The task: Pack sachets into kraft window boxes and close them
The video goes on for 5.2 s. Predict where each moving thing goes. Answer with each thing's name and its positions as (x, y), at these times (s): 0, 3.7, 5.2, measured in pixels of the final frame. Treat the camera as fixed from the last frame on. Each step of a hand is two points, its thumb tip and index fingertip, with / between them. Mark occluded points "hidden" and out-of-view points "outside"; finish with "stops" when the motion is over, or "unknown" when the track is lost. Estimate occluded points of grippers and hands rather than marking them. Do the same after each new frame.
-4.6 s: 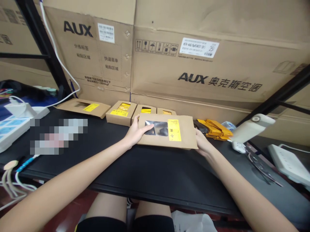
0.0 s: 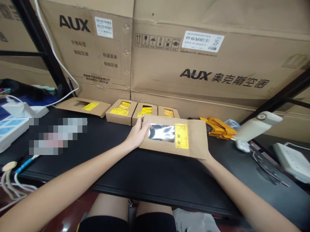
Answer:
left hand: (149, 120)/(149, 118) (160, 132)/(149, 115) (159, 131)/(147, 115)
right hand: (191, 130)/(188, 134) (185, 135)/(185, 138) (197, 130)/(196, 125)

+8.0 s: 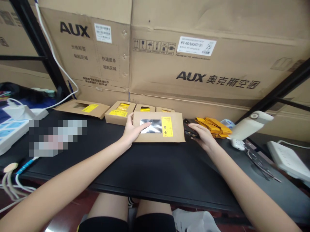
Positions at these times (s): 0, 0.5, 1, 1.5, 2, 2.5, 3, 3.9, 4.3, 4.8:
kraft window box with yellow label: (158, 127) (159, 122) (161, 125) (163, 129) (164, 131) (165, 133) (165, 133) (165, 133) (165, 132) (162, 129)
left hand: (150, 122)/(136, 112) (148, 119)/(137, 112) (149, 121)/(138, 113) (153, 125)/(141, 113) (154, 126)/(144, 114) (155, 127)/(143, 114) (155, 126)/(143, 114) (155, 127)/(143, 115) (155, 126)/(143, 115) (152, 123)/(141, 115)
right hand: (189, 126)/(189, 124) (190, 123)/(191, 122) (187, 132)/(184, 127) (186, 134)/(184, 129) (179, 136)/(180, 133) (180, 137)/(186, 137) (179, 137)/(187, 139) (180, 135)/(187, 137) (179, 137)/(186, 136) (184, 130)/(181, 130)

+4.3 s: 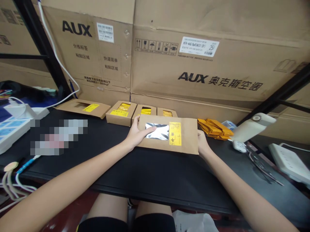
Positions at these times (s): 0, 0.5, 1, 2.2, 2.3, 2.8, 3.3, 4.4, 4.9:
right hand: (180, 139)/(187, 138) (185, 132)/(183, 131) (179, 138)/(179, 132) (178, 141)/(177, 137) (178, 141)/(177, 138) (178, 140)/(178, 139) (179, 139)/(176, 136) (182, 137)/(176, 127) (180, 136)/(175, 130)

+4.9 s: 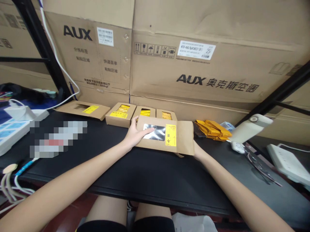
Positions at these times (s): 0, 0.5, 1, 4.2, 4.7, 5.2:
kraft window box with yellow label: (163, 135) (163, 134) (163, 134) (169, 144) stops
left hand: (154, 128)/(141, 117) (154, 128)/(142, 117) (154, 128)/(142, 116) (158, 135)/(150, 120) stops
right hand: (179, 136)/(174, 131) (175, 138)/(176, 148) (177, 136)/(171, 136) (179, 145)/(178, 146) unknown

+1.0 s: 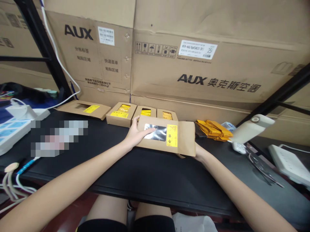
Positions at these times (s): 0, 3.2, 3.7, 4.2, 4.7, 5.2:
kraft window box with yellow label: (164, 135) (169, 144) stops
left hand: (155, 129)/(143, 117) (159, 136)/(150, 120) stops
right hand: (178, 137)/(172, 137) (180, 146)/(179, 147) unknown

